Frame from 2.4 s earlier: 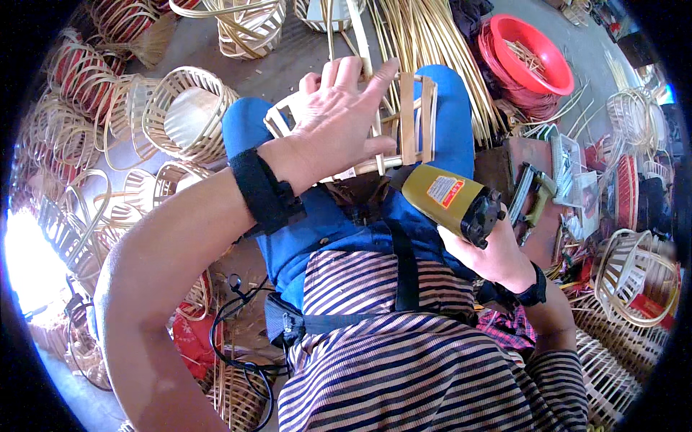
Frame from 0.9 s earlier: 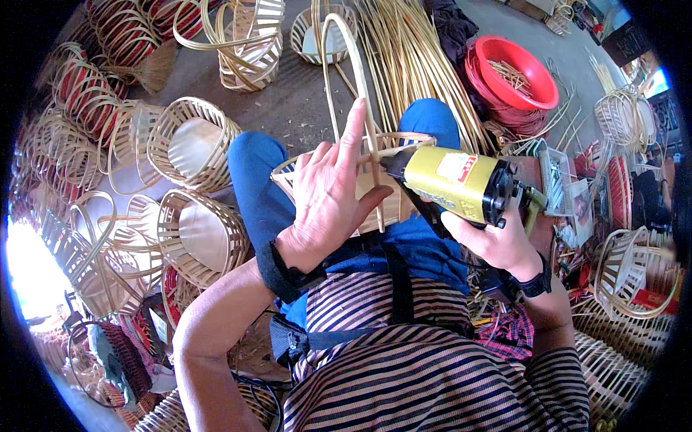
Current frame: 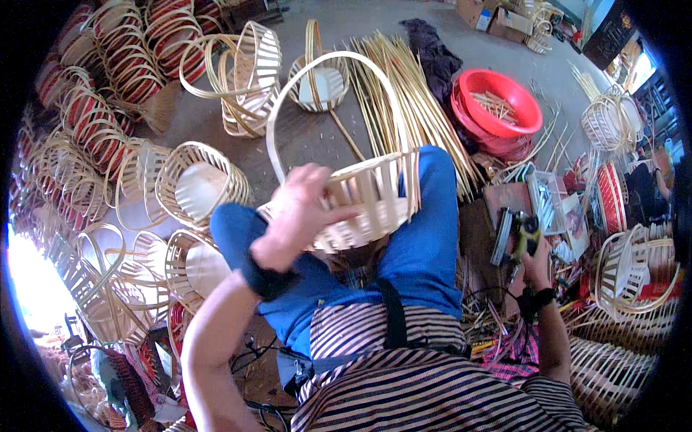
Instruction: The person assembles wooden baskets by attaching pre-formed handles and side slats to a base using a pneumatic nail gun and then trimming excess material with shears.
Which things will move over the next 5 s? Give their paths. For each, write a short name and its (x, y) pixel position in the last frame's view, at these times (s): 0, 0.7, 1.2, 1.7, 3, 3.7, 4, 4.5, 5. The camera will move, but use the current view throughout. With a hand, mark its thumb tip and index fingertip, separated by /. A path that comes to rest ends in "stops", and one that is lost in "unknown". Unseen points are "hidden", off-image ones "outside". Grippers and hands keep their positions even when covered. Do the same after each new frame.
oval slatted wooden basket with handle: (351, 205) (339, 182) (301, 233) (281, 259) (333, 216) (340, 211) (343, 210) (349, 189) (357, 202)
yellow nail gun with black cap: (527, 232) (528, 261) (529, 276) (529, 276) (529, 276) (529, 276) (529, 276) (529, 276) (538, 276)
long thin bamboo strip: hidden hidden hidden (409, 197) (448, 201) (310, 127) (317, 141) (293, 99) (328, 123)
left hand: (354, 209)/(334, 180) (352, 172)/(363, 152) (227, 227)/(241, 222) (214, 270)/(220, 268) (299, 184)/(302, 192) (338, 162)/(343, 162) (341, 161)/(346, 156) (331, 222)/(337, 139) (358, 214)/(344, 119)
right hand: (527, 240)/(542, 222) (532, 255)/(542, 246) (430, 221)/(434, 212) (413, 234)/(416, 232) (472, 235)/(461, 243) (366, 251)/(368, 254) (371, 260)/(374, 268) (341, 235)/(342, 256) (530, 273)/(544, 268)

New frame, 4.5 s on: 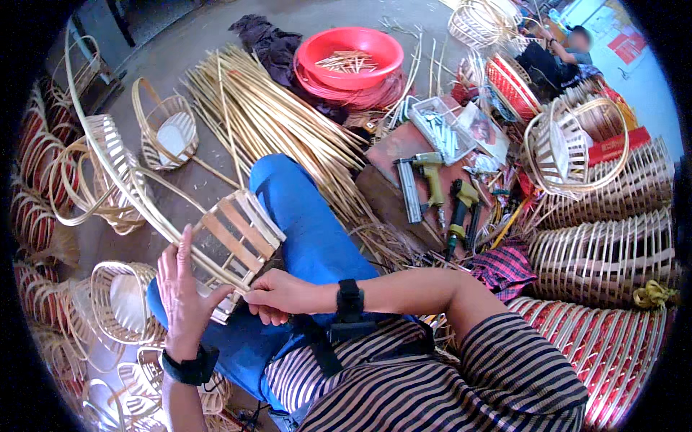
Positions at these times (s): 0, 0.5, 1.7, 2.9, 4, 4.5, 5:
oval slatted wooden basket with handle: (227, 248) (240, 257) (243, 259) (250, 270) (212, 300) (199, 203) (219, 201)
yellow nail gun with black cap: (461, 214) (475, 194) (226, 343) (194, 298) (470, 199) (471, 209) (471, 209)
olive nail gun with silver magazine: (423, 180) (423, 180) (423, 180) (423, 180) (423, 180) (415, 173) (218, 414)
long thin bamboo strip: (135, 200) (173, 203) (197, 208) (186, 183) (69, 232) (59, 286) (81, 315)
left hand: (235, 283)/(186, 215) (250, 263)/(182, 191) (256, 247)/(184, 179) (181, 172)/(207, 162) (85, 217)/(85, 205) (110, 218)/(117, 171) (120, 202)/(112, 176)
right hand: (251, 287)/(265, 304) (467, 194)/(478, 181) (347, 276)/(329, 263) (302, 238)/(283, 215) (476, 198)/(486, 178) (425, 166)/(430, 158) (344, 199)/(335, 191)

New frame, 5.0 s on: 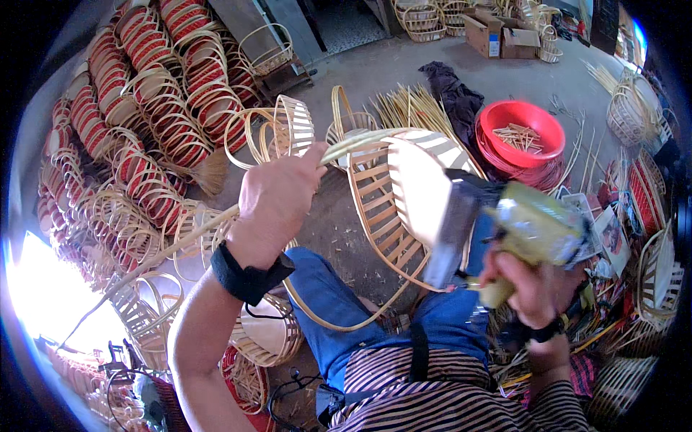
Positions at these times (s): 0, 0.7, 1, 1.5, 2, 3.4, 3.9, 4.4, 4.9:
oval slatted wooden basket with handle: (411, 205) (431, 174) (397, 183) (416, 252) (413, 251) (412, 254) (400, 247) (370, 268) (371, 266)
olive nail gun with silver magazine: (519, 229) (429, 221) (522, 196) (551, 270) (566, 245) (566, 245) (566, 245) (566, 245) (549, 260)
long thin bamboo strip: (232, 213) (232, 226) (221, 184) (310, 100) (345, 89) (338, 180) (299, 163) (321, 189) (314, 195)
left hand: (331, 162)/(330, 141) (338, 171)/(319, 165) (328, 144)/(315, 128) (408, 171)/(428, 156) (423, 146)/(423, 139) (339, 184)/(337, 161) (260, 184)/(256, 145) (314, 202)/(321, 166) (299, 208)/(305, 180)
right hand: (501, 246)/(497, 238) (406, 248)/(401, 232) (479, 229)/(468, 208) (558, 264)/(550, 267) (445, 179)/(448, 144) (423, 171)/(430, 131) (424, 129)/(448, 123) (396, 169)/(409, 164) (549, 240)/(565, 232)

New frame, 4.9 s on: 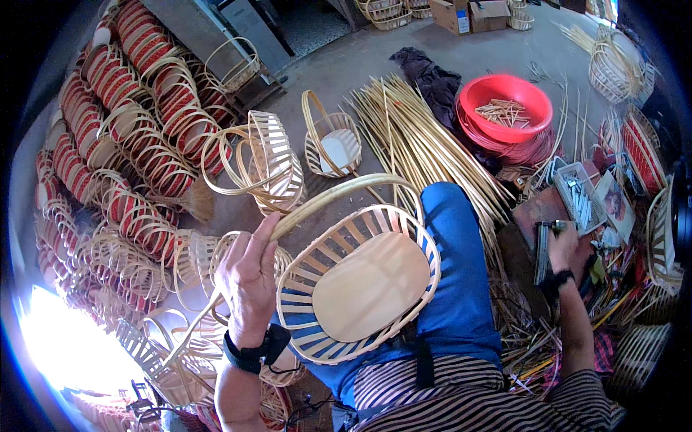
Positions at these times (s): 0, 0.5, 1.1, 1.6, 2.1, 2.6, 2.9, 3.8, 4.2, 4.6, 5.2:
oval slatted wooden basket with handle: (359, 283) (360, 283) (355, 284) (355, 285) (348, 293) (346, 295) (354, 287) (344, 294) (348, 295) (322, 308) (338, 302)
olive nail gun with silver magazine: (551, 238) (554, 229) (453, 220) (452, 218) (400, 252) (404, 251) (414, 192) (401, 246) (351, 267) (333, 304) (333, 304)
long thin bamboo strip: (290, 220) (295, 219) (292, 218) (291, 223) (305, 210) (309, 208) (245, 237) (289, 217) (274, 208) (263, 227) (254, 244)
left hand: (278, 236)/(278, 208) (288, 226)/(290, 200) (299, 221)/(290, 212) (301, 222)/(290, 214) (318, 202)/(307, 197) (321, 203)/(310, 195) (233, 247)/(233, 225) (295, 218)/(283, 202) (270, 217)/(261, 202) (264, 227)/(261, 213) (254, 259)/(249, 240)
right hand: (549, 216)/(564, 205) (552, 226)/(560, 226) (451, 240)/(440, 219) (451, 234)/(441, 219) (407, 276)/(393, 248) (407, 270)/(395, 245) (413, 205)/(409, 186) (402, 266)/(383, 245) (378, 256)/(373, 245) (335, 301)/(297, 234) (270, 232)/(282, 204)

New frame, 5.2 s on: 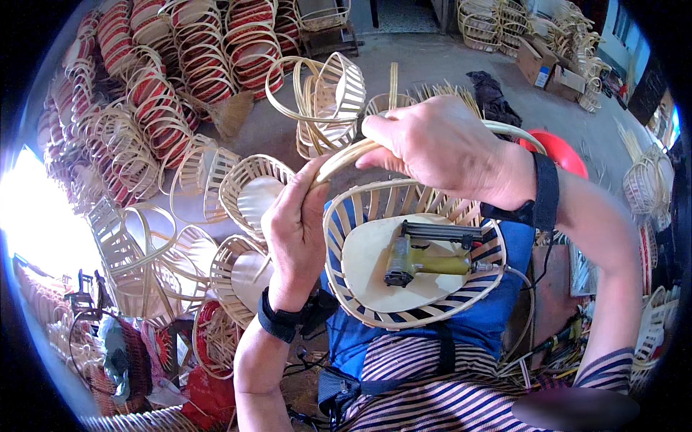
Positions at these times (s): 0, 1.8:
olive nail gun with silver magazine: (422, 255) (415, 241)
long thin bamboo strip: (341, 159) (401, 127)
left hand: (331, 175)/(327, 155) (367, 193)/(361, 206)
right hand: (376, 154)/(399, 133) (443, 254)/(434, 227)

